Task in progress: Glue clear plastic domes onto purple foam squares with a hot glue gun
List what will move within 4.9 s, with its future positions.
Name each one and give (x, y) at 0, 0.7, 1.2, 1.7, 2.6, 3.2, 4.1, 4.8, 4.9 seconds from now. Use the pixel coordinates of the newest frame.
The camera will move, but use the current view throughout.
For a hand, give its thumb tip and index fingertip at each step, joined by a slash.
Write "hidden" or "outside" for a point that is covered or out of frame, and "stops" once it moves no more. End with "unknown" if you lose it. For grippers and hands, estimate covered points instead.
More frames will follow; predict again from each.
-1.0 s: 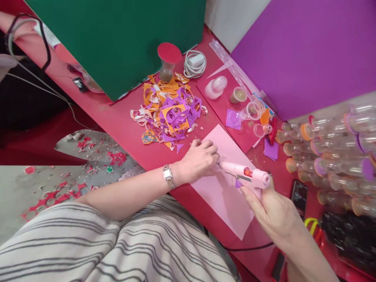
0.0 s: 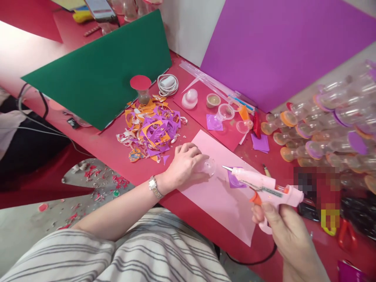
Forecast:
pink hot glue gun: (266, 190) (245, 185) (237, 178) (239, 179) (241, 179) (242, 179) (297, 184) (273, 161) (273, 163)
clear plastic dome: (209, 166) (206, 169) (206, 169) (207, 170) (208, 171) (209, 170) (206, 169) (209, 131) (213, 129)
left hand: (209, 179)/(208, 158) (207, 179)/(205, 164) (207, 179)/(204, 166) (207, 177)/(203, 166) (207, 177)/(203, 167) (207, 178)/(203, 166) (206, 177)/(204, 165) (213, 134)/(213, 128) (213, 126)/(218, 126)
right hand: (262, 203)/(260, 218) (240, 196)/(242, 205) (233, 190)/(235, 194) unknown

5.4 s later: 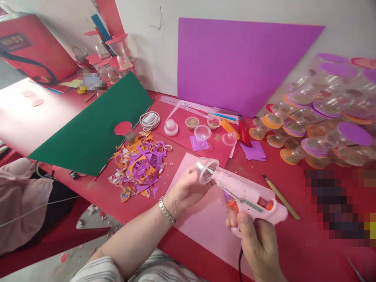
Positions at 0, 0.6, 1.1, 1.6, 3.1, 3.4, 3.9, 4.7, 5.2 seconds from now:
pink hot glue gun: (251, 199) (250, 198) (246, 195) (242, 195) (234, 196) (232, 195) (233, 203) (233, 196) (239, 195)
clear plastic dome: (207, 170) (216, 178) (219, 180) (220, 182) (218, 184) (219, 184) (213, 187) (219, 181) (215, 180)
left hand: (202, 177)/(213, 167) (217, 194)/(223, 170) (222, 198)/(223, 171) (223, 200)/(223, 174) (218, 200)/(223, 173) (219, 199)/(226, 170) (198, 189)/(225, 182) (219, 197)/(221, 167) (213, 192)/(223, 175)
right hand: (239, 212)/(232, 228) (240, 207)/(237, 230) (238, 202)/(234, 227) (236, 199)/(230, 228) (231, 203)/(224, 231) (232, 200)/(218, 216) (223, 208)/(224, 208) (233, 198)/(220, 213) (222, 211)/(218, 214)

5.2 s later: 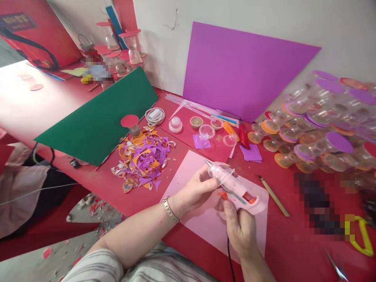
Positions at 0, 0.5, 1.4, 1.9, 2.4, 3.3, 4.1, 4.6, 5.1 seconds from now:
pink hot glue gun: (238, 190) (232, 192) (300, 202) (286, 226) (282, 223) (279, 225) stops
clear plastic dome: (221, 173) (216, 172) (206, 166) (214, 170) (217, 175) (210, 195) (209, 198) stops
wooden-handled craft knife: (274, 196) (274, 196) (274, 196) (274, 196) (274, 196) (277, 191) (235, 216) (231, 219) (228, 217)
left hand: (221, 182)/(227, 169) (217, 186)/(213, 161) (215, 173)/(205, 155) (221, 177)/(215, 160) (222, 180)/(220, 165) (206, 200)/(214, 188) (209, 209)/(209, 190) (211, 211)/(205, 191) (210, 211)/(205, 192)
right hand: (224, 202)/(218, 207) (236, 195)/(223, 210) (284, 209)/(273, 215) (280, 232)/(280, 237) (291, 230)/(284, 233) (272, 193)/(274, 193) (236, 218)/(230, 211) (233, 220)/(228, 213) (232, 219)/(226, 211)

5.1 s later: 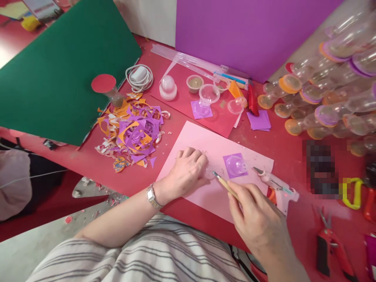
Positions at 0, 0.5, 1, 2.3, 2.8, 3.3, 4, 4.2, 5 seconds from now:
clear plastic dome: (207, 172) (207, 171) (208, 171) (210, 164) (199, 167) (198, 171) (199, 166) stops
red and black snips: (329, 241) (329, 241) (329, 241) (325, 237) outside (234, 256) (220, 231) (220, 230) (217, 223)
left hand: (209, 183)/(203, 166) (209, 182)/(204, 166) (208, 182)/(204, 165) (211, 174)/(217, 152) (209, 187)/(209, 153) (208, 193)/(206, 158) (206, 181)/(203, 155) (206, 179)/(203, 156) (207, 183)/(199, 158)
right hand: (234, 192)/(227, 184) (233, 194)/(226, 185) (232, 193)/(225, 188) (319, 237)/(334, 237) outside/(324, 262) (215, 264)/(210, 228) (205, 248)/(203, 236) (207, 251)/(204, 236) (202, 239)/(204, 232)

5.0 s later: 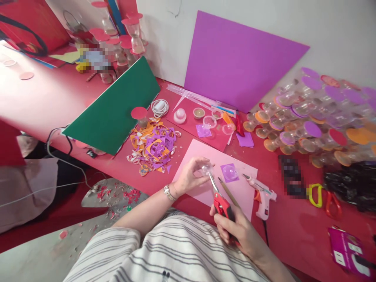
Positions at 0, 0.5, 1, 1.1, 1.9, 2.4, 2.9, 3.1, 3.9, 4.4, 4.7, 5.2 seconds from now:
clear plastic dome: (206, 169) (207, 170) (209, 171) (210, 172) (210, 178) (210, 169) (210, 169) (209, 170) (205, 175) (205, 175) (206, 176) (203, 178)
red and black snips: (221, 203) (223, 201) (226, 202) (228, 203) (228, 211) (228, 203) (225, 199) (225, 200) (229, 205) (227, 205) (226, 202) (225, 202)
left hand: (213, 180)/(207, 164) (213, 180)/(208, 164) (213, 183)/(212, 166) (213, 183)/(214, 167) (212, 190)/(218, 177) (215, 181)/(218, 168) (215, 180)/(216, 167) (213, 180)/(216, 168) (204, 185)/(214, 176) (204, 185)/(213, 177) stops
right hand: (212, 212)/(211, 215) (213, 209)/(214, 213) (218, 211)/(218, 213) (219, 214)/(219, 215) (224, 226)/(221, 223) (222, 217)/(220, 216) (218, 212)/(217, 214) (217, 210)/(217, 213) (223, 215)/(222, 217) (222, 218)/(222, 218) (222, 215)/(222, 215) (221, 214)/(220, 216)

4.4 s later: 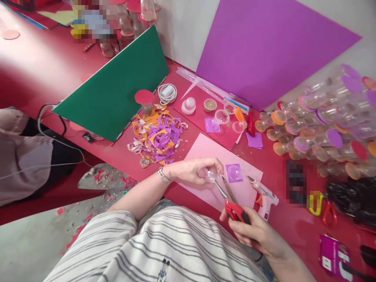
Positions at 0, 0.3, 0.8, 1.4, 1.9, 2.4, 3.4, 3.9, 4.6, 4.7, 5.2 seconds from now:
red and black snips: (233, 209) (233, 206) (231, 206) (232, 200) (231, 205) (231, 207) (230, 207) (232, 206) (231, 204) (231, 204) (233, 207)
left hand: (209, 185)/(220, 177) (209, 185)/(220, 176) (206, 185)/(219, 178) (217, 182)/(223, 164) (210, 182)/(222, 174) (209, 182)/(222, 176) (213, 184)/(224, 177) (207, 184)/(222, 180) (210, 181)/(223, 173) (211, 182)/(223, 172) (208, 183)/(222, 179)
right hand: (226, 221)/(223, 219) (226, 218)/(224, 216) (225, 217)/(221, 216) (223, 208)/(219, 208) (222, 213)/(220, 213) (223, 216)/(221, 215) (222, 218)/(220, 216) (224, 217)/(222, 216) (224, 216)/(220, 213) (224, 215)/(220, 213) (225, 217)/(224, 216)

